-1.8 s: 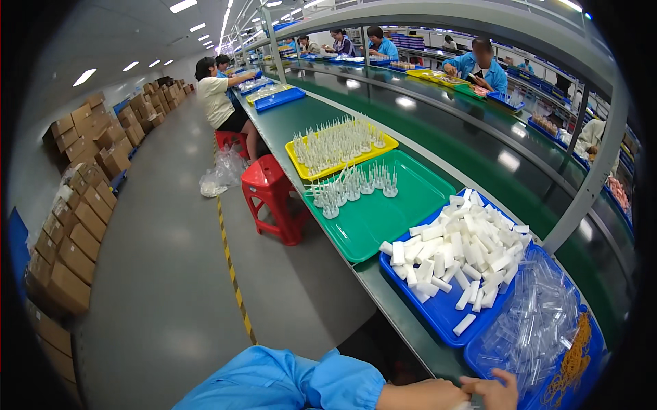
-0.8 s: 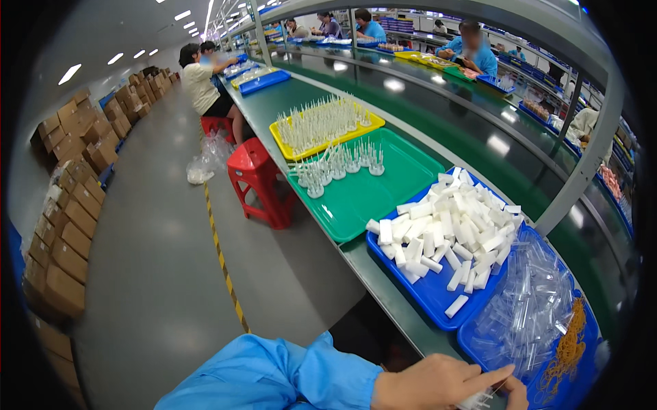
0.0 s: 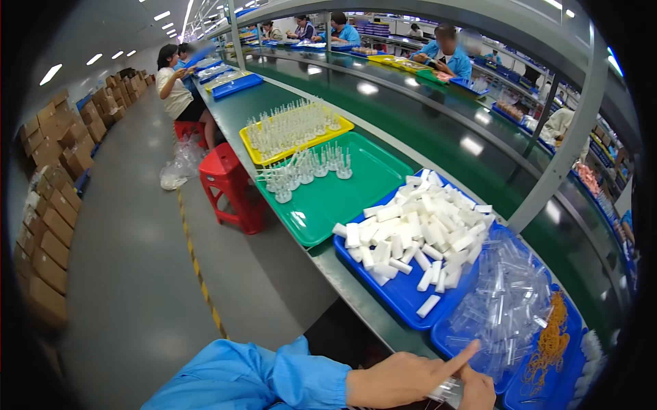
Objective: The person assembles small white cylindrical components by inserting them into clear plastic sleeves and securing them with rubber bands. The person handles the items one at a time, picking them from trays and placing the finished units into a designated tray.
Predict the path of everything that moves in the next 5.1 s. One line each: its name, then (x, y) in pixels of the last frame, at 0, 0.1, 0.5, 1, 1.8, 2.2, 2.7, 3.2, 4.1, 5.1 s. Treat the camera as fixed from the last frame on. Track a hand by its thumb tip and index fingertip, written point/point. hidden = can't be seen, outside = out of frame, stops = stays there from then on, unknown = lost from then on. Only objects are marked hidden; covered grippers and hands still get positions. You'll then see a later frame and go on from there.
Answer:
white cylindrical assembly in clear sleeves: (448, 391) (445, 381) (424, 386) (425, 374) (435, 389) (436, 384) (445, 394) (444, 393) (437, 400) (416, 393)
yellow rubber band: hidden (467, 384) hidden hidden hidden hidden (446, 391) (445, 387) (439, 395) (418, 389)
left hand: (438, 385)/(477, 339) (438, 380)/(471, 332) (429, 403)/(451, 377) (441, 378)/(440, 383) (437, 390)/(464, 341) (452, 388)/(455, 388) outside/(461, 362) outside/(454, 367) outside/(458, 374) outside/(426, 366)
right hand: outside/(464, 364) outside/(475, 364) outside/(448, 383) outside/(480, 376) (420, 392)/(446, 369) (418, 404)/(476, 375) outside/(470, 371) outside/(465, 371) outside/(457, 378) outside/(452, 377)

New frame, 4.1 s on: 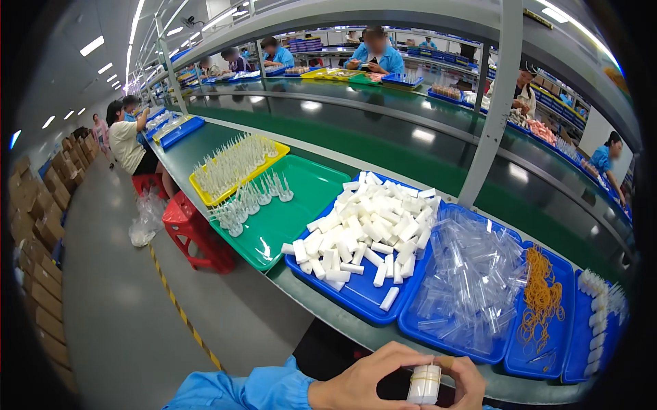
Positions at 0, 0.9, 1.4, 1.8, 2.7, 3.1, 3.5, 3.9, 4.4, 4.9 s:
white cylindrical assembly in clear sleeves: (425, 384) (398, 383) (398, 363) (410, 366) (592, 344) hidden hidden hidden hidden hidden
yellow rubber band: (425, 379) (399, 379) (395, 368) (406, 372) hidden hidden hidden hidden hidden hidden
left hand: (415, 409)/(433, 356) (384, 405)/(398, 355) (385, 384)/(393, 335) (393, 378)/(406, 355) (399, 364)/(410, 353) (404, 372)/(416, 358) (354, 319)/(361, 305) (293, 201)/(291, 195) (273, 200)/(269, 189) (245, 193)/(250, 198)
right hand: (420, 403)/(442, 359) (399, 409)/(430, 360) (396, 386)/(420, 345) (405, 379)/(428, 347) (594, 338)/(605, 334) (581, 292)/(590, 286) (606, 308)/(612, 296) (473, 323)/(467, 303) (352, 268)/(342, 254) (278, 280)/(270, 265)

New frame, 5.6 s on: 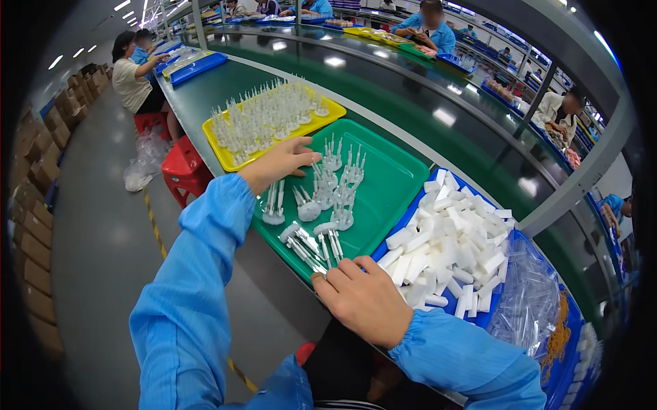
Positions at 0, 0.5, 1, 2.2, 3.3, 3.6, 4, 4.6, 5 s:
bunch of white pronged bases: (320, 201) (337, 215) stops
white pronged base: hidden hidden (263, 205) (428, 365) (422, 388) (409, 384) (392, 366) (416, 384) (411, 383)
white wedge piece: hidden hidden hidden (456, 355) (463, 365) (430, 389) (403, 360) (432, 379) (426, 381)
white wedge piece: hidden hidden (439, 299) (439, 299) (439, 299) (439, 299) (447, 323) (459, 362) (452, 374)
left hand: (318, 151)/(314, 148) (321, 154)/(328, 155) (251, 190)/(249, 188) (419, 375)/(427, 364) (407, 397)/(422, 391) (399, 390)/(409, 387) (379, 377)/(391, 370) (398, 398)/(425, 392) (396, 391)/(413, 390)
right hand: (334, 294)/(322, 279) (335, 301)/(323, 283) (478, 335)/(475, 324) (453, 368)/(461, 336) (470, 363)/(474, 345) (444, 382)/(446, 371) (427, 304)/(427, 298) (465, 344)/(465, 334) (447, 371)/(453, 359)

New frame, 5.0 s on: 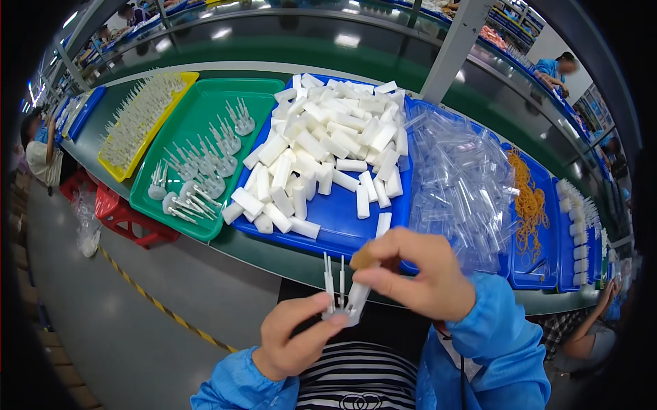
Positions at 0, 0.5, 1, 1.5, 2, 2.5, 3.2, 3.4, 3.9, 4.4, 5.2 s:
white pronged base: (340, 307) (333, 295) (341, 305) (329, 312) (290, 292) (317, 297) (342, 304) (339, 301) (340, 301) (324, 300) (341, 302)
white wedge piece: (358, 299) (345, 281) (356, 293) hidden hidden hidden hidden hidden hidden hidden hidden
white wedge piece: (360, 287) (335, 278) (340, 290) hidden hidden hidden hidden hidden hidden hidden hidden
white wedge piece: (362, 202) (363, 197) (352, 235) (326, 302) (277, 276) (301, 279) (325, 285) (320, 279) (325, 277) (308, 277) hidden
white wedge piece: (305, 228) (305, 228) (305, 228) (305, 228) (303, 226) (332, 209) (356, 267) (357, 268) (349, 283) (329, 283) hidden
white wedge piece: (384, 224) (384, 224) (384, 224) (384, 224) (384, 224) (384, 224) (384, 224) (384, 224) (384, 224) (384, 224) (357, 240)
left hand: (334, 319)/(339, 316) (330, 309)/(331, 299) (331, 331)/(347, 318) (328, 323)/(321, 321) (290, 304)/(283, 297) (308, 314)/(318, 310) (327, 323)/(343, 314) (329, 314)/(329, 310) (329, 311)/(326, 315) (320, 309)/(314, 303) (329, 327)/(349, 314)
right hand: (360, 283)/(360, 266) (367, 203)/(371, 186) (358, 236)/(352, 216) (338, 307)/(331, 289) (306, 227)/(304, 214) (343, 226)/(322, 201) (358, 261)/(354, 237) (361, 270)/(359, 243) (363, 285)/(351, 261) (348, 278)/(342, 248) (362, 237)/(359, 220)

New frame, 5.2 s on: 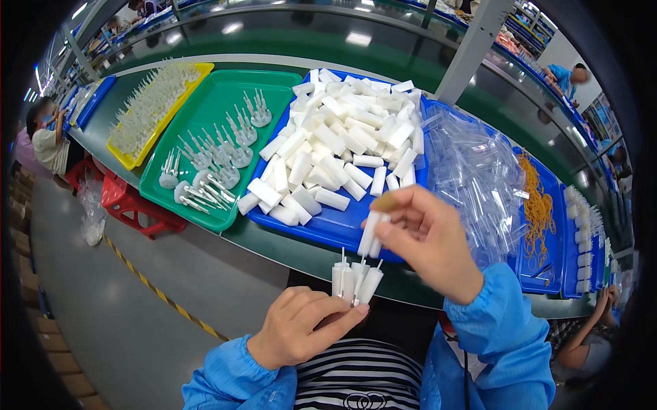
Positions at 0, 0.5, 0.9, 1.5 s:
white pronged base: (353, 296) (361, 303) (390, 302) (399, 298)
white wedge piece: (374, 234) (372, 293) (415, 290) (419, 295)
left hand: (340, 322)/(362, 308) (354, 311)/(343, 293) (377, 329)/(380, 284) (397, 308)/(405, 284)
right hand: (379, 231)/(376, 214) (375, 304)/(376, 272) (402, 311)/(413, 283) (462, 258)/(456, 248)

